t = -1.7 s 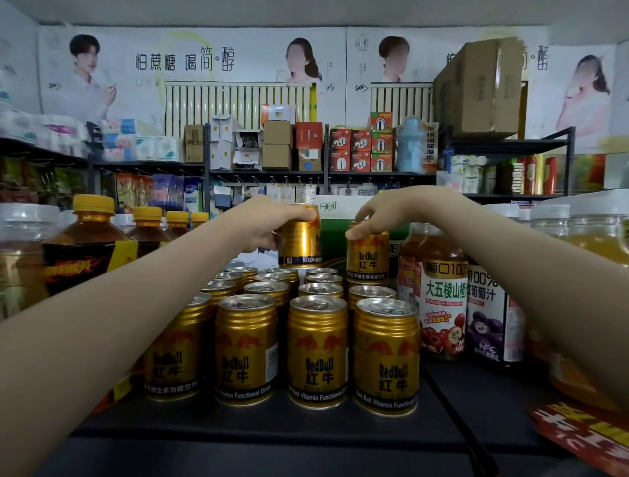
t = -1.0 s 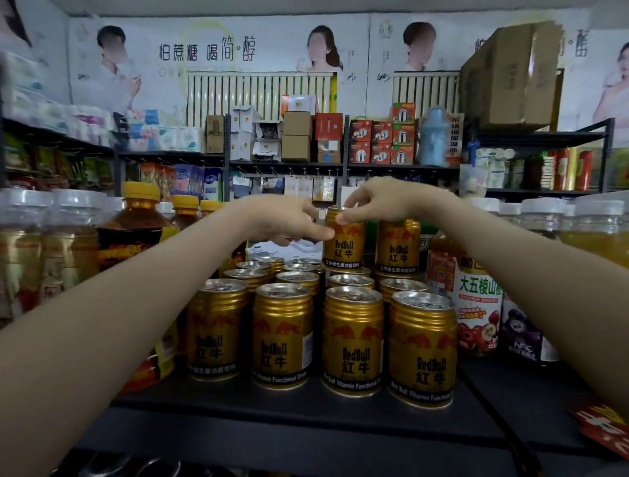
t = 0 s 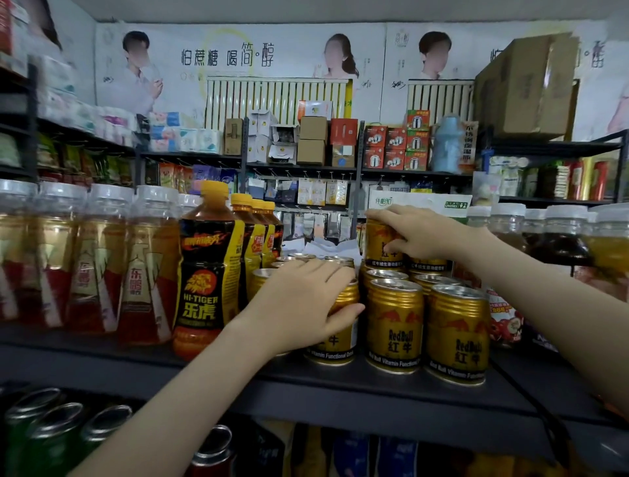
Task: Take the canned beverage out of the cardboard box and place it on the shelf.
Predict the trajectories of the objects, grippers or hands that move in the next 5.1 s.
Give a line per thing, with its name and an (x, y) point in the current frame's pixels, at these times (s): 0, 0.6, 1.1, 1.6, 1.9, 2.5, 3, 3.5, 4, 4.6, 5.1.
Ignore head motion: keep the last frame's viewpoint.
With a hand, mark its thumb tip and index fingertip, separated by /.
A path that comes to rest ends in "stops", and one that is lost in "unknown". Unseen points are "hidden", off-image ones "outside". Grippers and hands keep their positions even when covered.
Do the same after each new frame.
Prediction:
gold Red Bull can: hidden hidden hidden hidden hidden hidden hidden hidden (155, 357) (169, 195) (200, 177)
gold Red Bull can: hidden hidden hidden hidden hidden hidden hidden hidden (415, 338) (331, 221) (335, 237)
left hand: (362, 302)/(349, 279) (496, 453)/(485, 412) unknown
right hand: (381, 245)/(364, 205) (558, 327)/(540, 294) unknown

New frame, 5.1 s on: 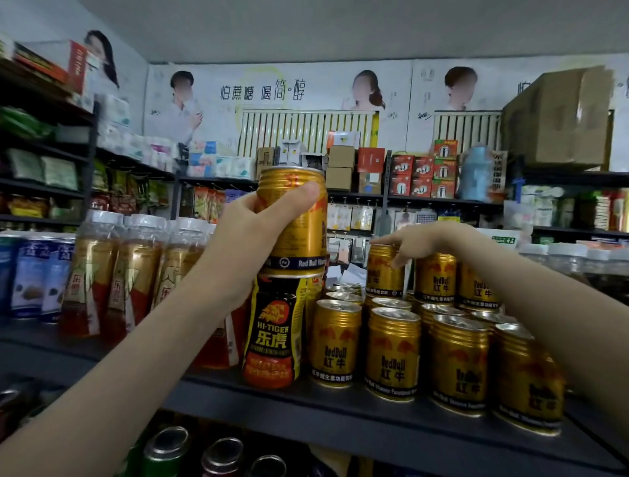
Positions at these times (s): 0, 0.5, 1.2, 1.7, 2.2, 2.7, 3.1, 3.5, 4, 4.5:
gold Red Bull can: (292, 220) (310, 233) (345, 249) (361, 261) (346, 263) (342, 267) (340, 265) (339, 265) (335, 269) (335, 269)
left hand: (319, 196)/(314, 202) (341, 210)/(330, 217) (381, 235)/(339, 211) (306, 281)/(299, 237) (304, 280)/(300, 238) (305, 280)/(302, 236) (305, 291)/(302, 243) (303, 291)/(301, 243) (357, 332)/(344, 287) unknown
right hand: (388, 265)/(368, 241) (384, 260)/(367, 241) (338, 227)/(305, 201) (347, 251)/(344, 224) (325, 251)/(335, 231) (320, 247)/(350, 254) (331, 258)/(334, 235) (339, 272)/(321, 232) (389, 288)/(378, 256) unknown

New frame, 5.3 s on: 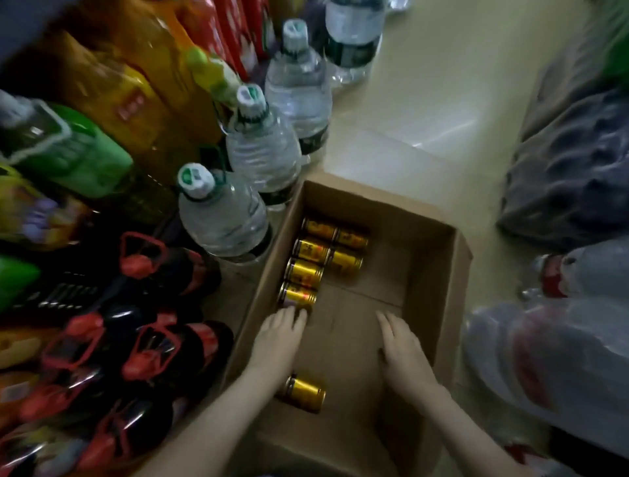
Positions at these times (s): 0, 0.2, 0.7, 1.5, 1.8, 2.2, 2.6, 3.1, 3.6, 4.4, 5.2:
gold Red Bull can: (298, 297) (300, 295) (306, 310) hidden hidden hidden hidden hidden hidden hidden hidden
gold Red Bull can: (345, 260) (345, 260) (354, 288) hidden hidden hidden hidden hidden hidden hidden hidden
left hand: (283, 341)/(303, 299) (294, 308)/(308, 281) (307, 327)/(296, 289) unknown
right hand: (386, 347)/(380, 303) (358, 294)/(354, 258) (362, 315)/(360, 277) unknown

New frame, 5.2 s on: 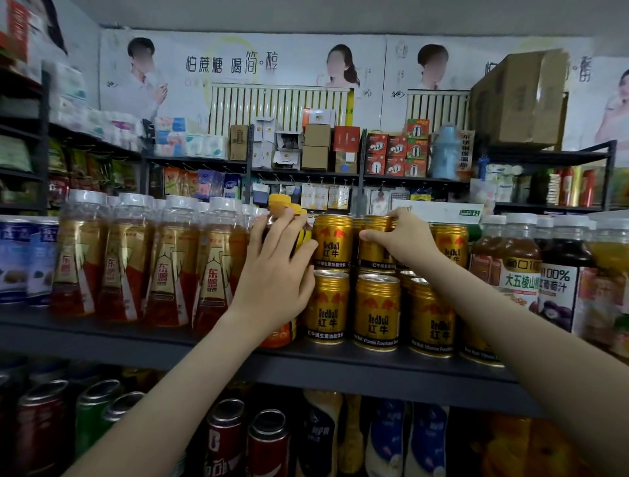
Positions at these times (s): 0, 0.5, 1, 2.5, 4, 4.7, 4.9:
gold Red Bull can: hidden hidden hidden hidden outside (367, 268) (351, 263)
gold Red Bull can: hidden hidden hidden hidden outside (461, 227) (438, 244)
left hand: (308, 263)/(308, 245) (316, 267)/(310, 252) (467, 393)/(453, 343) unknown
right hand: (359, 231)/(381, 220) (358, 246)/(380, 215) (482, 312)/(492, 273) unknown

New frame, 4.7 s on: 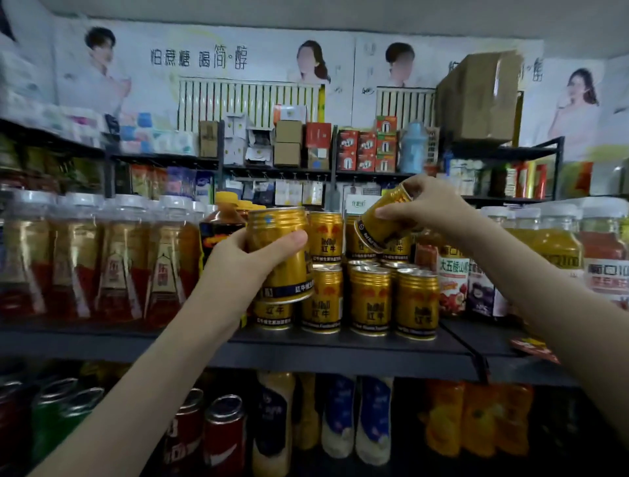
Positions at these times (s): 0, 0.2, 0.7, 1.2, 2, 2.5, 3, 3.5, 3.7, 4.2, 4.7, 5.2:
gold Red Bull can: (281, 255) (275, 252) (296, 242) (387, 233) (403, 242) (404, 243) (399, 240) stops
gold Red Bull can: (385, 218) (374, 235) (367, 241) (369, 241) (373, 241) (374, 240) (368, 239) stops
left hand: (304, 238)/(295, 230) (297, 233)/(290, 228) (318, 221)/(307, 221) (416, 228)/(385, 210) (383, 242)/(375, 202) (383, 241)/(375, 202) (515, 312)/(504, 283) unknown
right hand: (372, 212)/(393, 191) (353, 226)/(372, 220) (346, 225)/(361, 222) (381, 213)/(370, 194) (390, 218)/(398, 220) (389, 238)/(402, 218) (530, 307)/(528, 281) unknown

